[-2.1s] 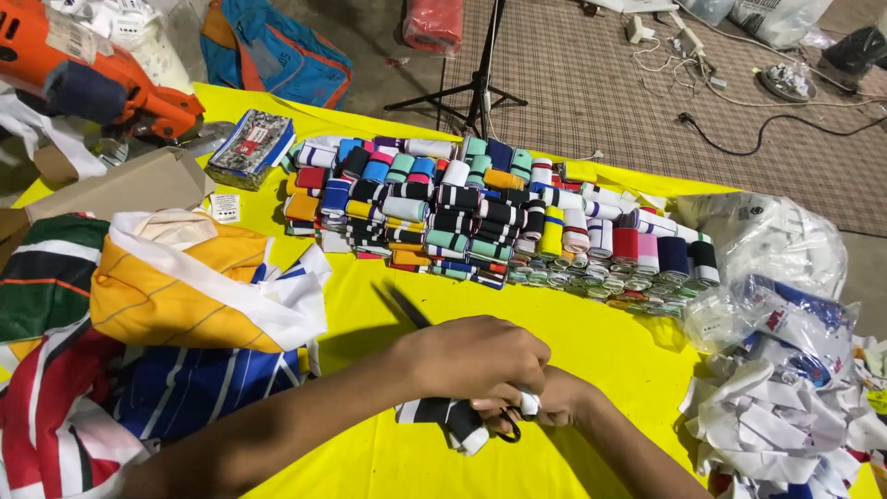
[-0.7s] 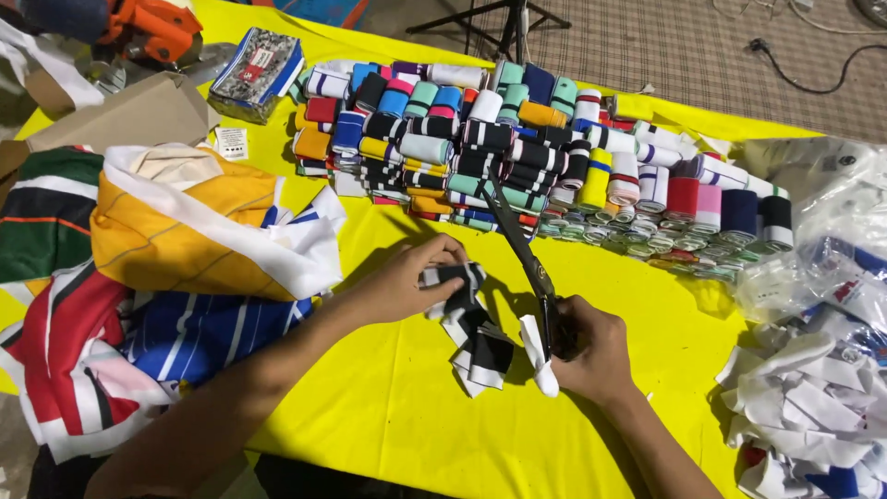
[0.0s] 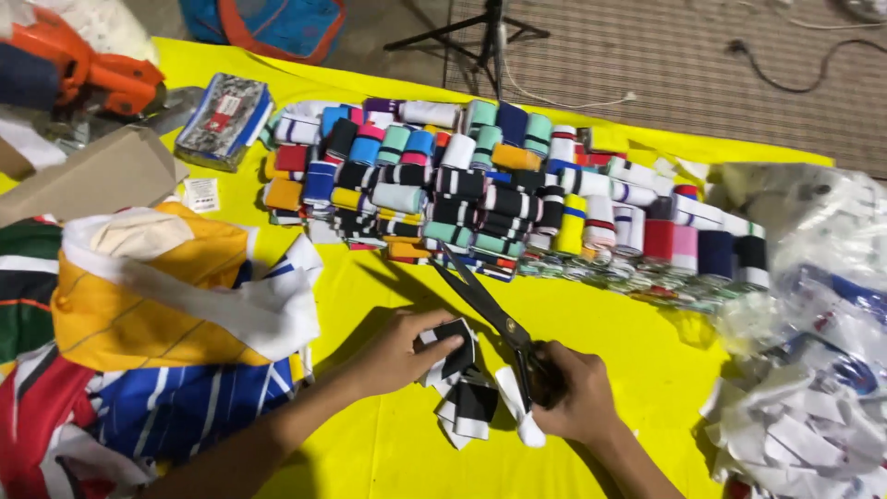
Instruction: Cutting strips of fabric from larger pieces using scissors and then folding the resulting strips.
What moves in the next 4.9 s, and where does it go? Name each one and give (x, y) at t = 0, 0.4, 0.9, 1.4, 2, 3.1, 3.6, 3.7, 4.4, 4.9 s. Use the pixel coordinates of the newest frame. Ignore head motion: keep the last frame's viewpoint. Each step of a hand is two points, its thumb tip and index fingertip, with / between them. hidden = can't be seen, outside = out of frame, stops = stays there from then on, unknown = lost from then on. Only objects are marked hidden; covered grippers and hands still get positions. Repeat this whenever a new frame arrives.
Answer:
black tailor scissors: (510, 333) (505, 345) (492, 339) (484, 333) (505, 309) (512, 328) stops
black fabric strip with white edges: (460, 377) (466, 393) (467, 401) (462, 390) (441, 355) (431, 370) (483, 345) (483, 343) (470, 383) (451, 375)
left hand: (458, 341)/(461, 318) (474, 362)/(478, 347) (470, 355)/(466, 358) (472, 358)/(470, 347) (408, 278)/(411, 293) (430, 325)/(447, 326) (399, 293)/(417, 282) (399, 291)/(417, 291) (458, 381)/(490, 339) (413, 308)/(387, 280)
right hand: (518, 400)/(530, 366) (498, 409)/(523, 397) (490, 405)/(513, 388) (477, 403)/(493, 394) (510, 373)/(516, 356) (427, 412)/(439, 400) (525, 362)/(517, 365) (526, 353)/(519, 360) (494, 380)/(491, 377) (473, 383)/(472, 379)

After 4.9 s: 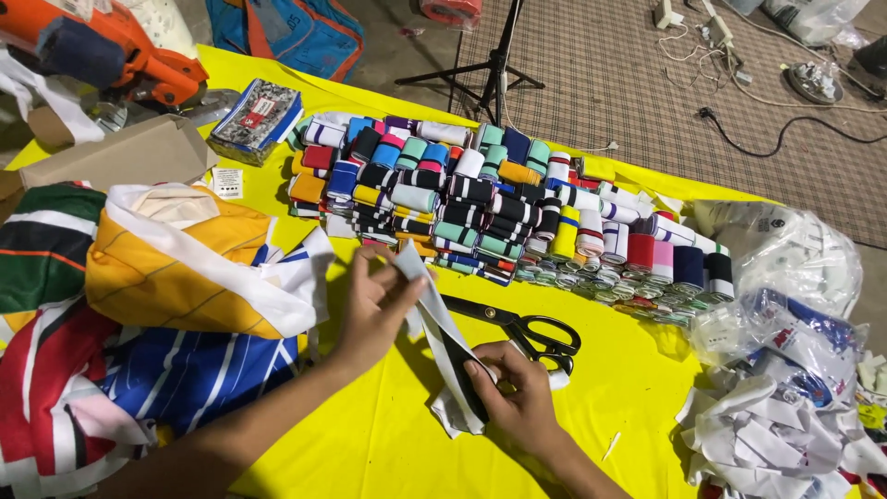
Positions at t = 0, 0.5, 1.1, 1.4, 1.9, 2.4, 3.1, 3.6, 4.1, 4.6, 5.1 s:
black fabric strip with white edges: (452, 353) (426, 337) (444, 370) (452, 373) (451, 373) (444, 349) (435, 339) (460, 380) (470, 331) (416, 334) (423, 329)
left hand: (423, 287)/(400, 261) (360, 229)/(345, 220) (409, 267)/(415, 265) (456, 345)/(477, 333) (434, 312)/(448, 297) (386, 264)/(369, 225) (425, 311)/(426, 256) (403, 296)/(454, 301) (479, 390)/(506, 406) (395, 293)/(456, 278) (419, 316)/(467, 303)
right hand: (470, 365)/(469, 362) (464, 416)/(487, 419) (500, 404)/(503, 408) (467, 423)/(471, 367) (520, 412)/(515, 405) (553, 387)/(536, 354) (425, 372)/(435, 382) (459, 394)/(429, 368) (538, 331)/(459, 261) (447, 397)/(439, 364) (433, 355)/(440, 331)

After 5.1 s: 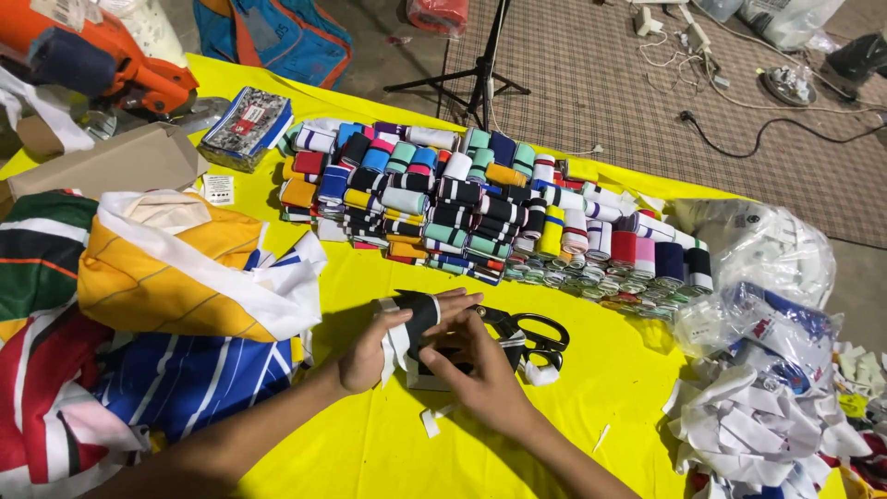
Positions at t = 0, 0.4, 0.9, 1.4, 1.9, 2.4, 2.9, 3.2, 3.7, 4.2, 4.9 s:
black fabric strip with white edges: (413, 327) (415, 342) (444, 323) (410, 323) (419, 333) (443, 319) (440, 312) (441, 312) (435, 306) (443, 333) (449, 330)
left hand: (409, 314)/(456, 301) (412, 296)/(466, 296) (436, 347)/(483, 365) (404, 284)/(453, 298) (415, 293)/(455, 282) (460, 344)/(451, 314) (456, 335)/(434, 301) (456, 349)/(436, 304) (450, 324)/(436, 293) (426, 296)/(425, 278) (428, 325)/(473, 305)
right hand: (423, 351)/(430, 329) (424, 362)/(445, 386) (480, 268)/(462, 269) (468, 344)/(455, 334) (438, 354)/(432, 367) (473, 329)/(460, 343) (479, 325)/(465, 345) (480, 323)/(468, 346) (455, 354)/(464, 318) (454, 398)/(447, 389) (499, 335)/(494, 333)

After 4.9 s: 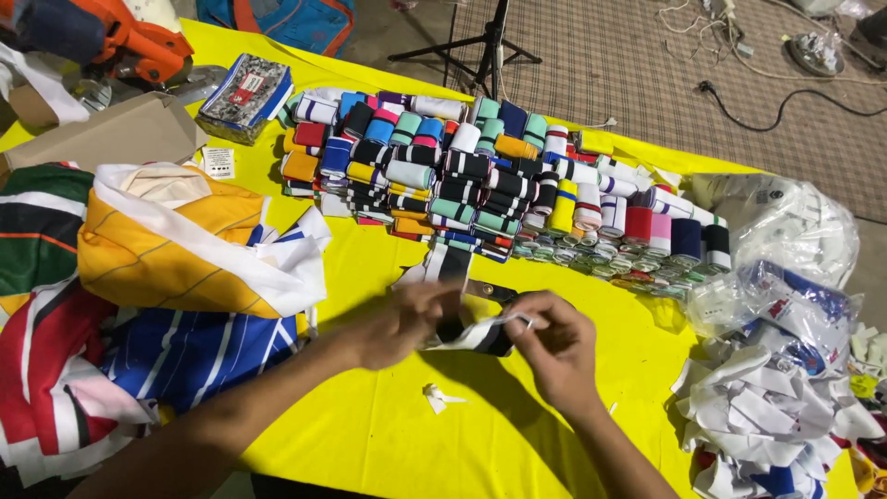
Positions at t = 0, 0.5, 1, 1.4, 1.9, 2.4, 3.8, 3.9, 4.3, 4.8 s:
black fabric strip with white edges: (457, 316) (502, 303) (476, 338) (457, 338) (476, 364) (470, 371) (471, 383) stops
left hand: (437, 311)/(482, 289) (470, 400)/(485, 393) (466, 413)/(476, 401) (460, 352)/(475, 354) (458, 411)/(457, 385) (472, 272)/(472, 265) (448, 284)/(461, 285) (448, 282)/(462, 284) (451, 279)/(466, 282) (463, 281)/(469, 266)
right hand: (509, 322)/(504, 320) (576, 210)/(567, 198) (549, 229)/(538, 224) (535, 245)/(530, 234) (519, 241)/(512, 234) (484, 272)/(480, 261) (480, 287)/(473, 283) (482, 289)/(472, 285) (483, 284)/(467, 285) (484, 278)/(473, 265)

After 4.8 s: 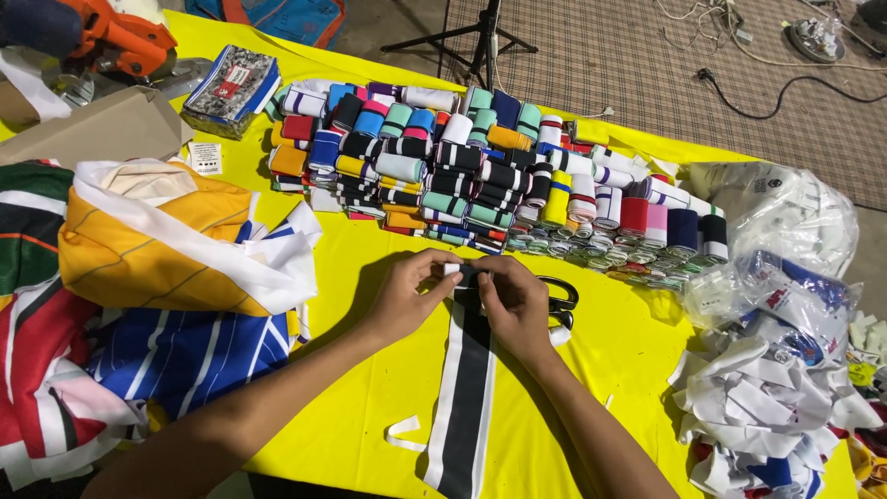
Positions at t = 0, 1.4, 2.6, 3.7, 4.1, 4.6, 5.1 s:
left hand: (458, 276)/(464, 261) (451, 282)/(458, 278) (457, 281)/(467, 264) (466, 286)/(469, 259) (461, 282)/(472, 267) (461, 300)/(470, 287) (453, 281)/(464, 274)
right hand: (479, 273)/(467, 260) (486, 283)/(474, 272) (474, 285)/(479, 274) (481, 283)/(485, 256) (491, 280)/(488, 259) (479, 296)/(466, 269) (478, 288)/(474, 273)

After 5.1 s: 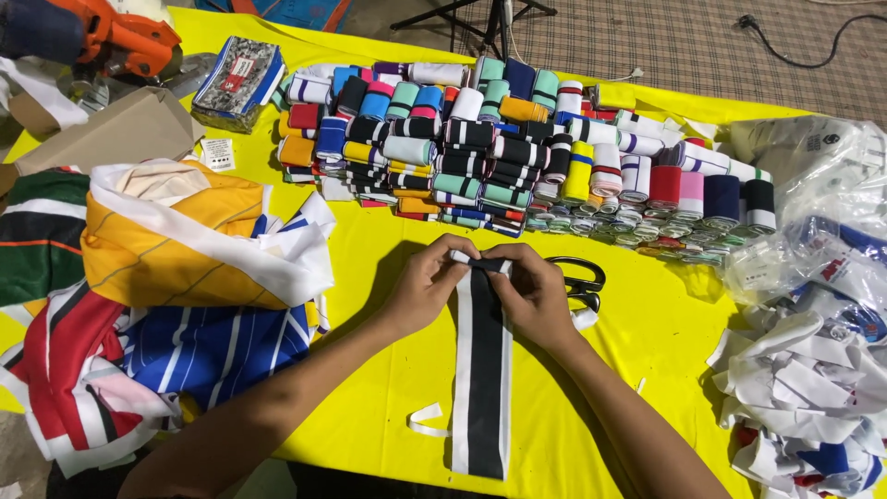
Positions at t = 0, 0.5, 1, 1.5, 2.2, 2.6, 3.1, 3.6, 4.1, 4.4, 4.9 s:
black fabric strip with white edges: (482, 363) (477, 348) (479, 342) (482, 333) (485, 327) (484, 328) (481, 325) (482, 318) (483, 306) (485, 295) (474, 295)
left hand: (466, 264)/(477, 256) (474, 267)/(479, 235) (472, 263)/(475, 244) (471, 262)/(486, 246) (481, 289)/(490, 227) (476, 285)/(489, 223) (473, 269)/(485, 255) (462, 263)/(484, 253) (471, 267)/(484, 243) (476, 269)/(486, 244) (467, 263)/(483, 242)
right hand: (493, 269)/(487, 255) (493, 265)/(490, 246) (492, 270)/(489, 255) (499, 263)/(493, 245) (495, 270)/(481, 243) (486, 275)/(485, 240) (487, 270)/(498, 232) (504, 262)/(493, 245) (496, 264)/(499, 240) (502, 259)/(499, 251) (487, 272)/(476, 253)

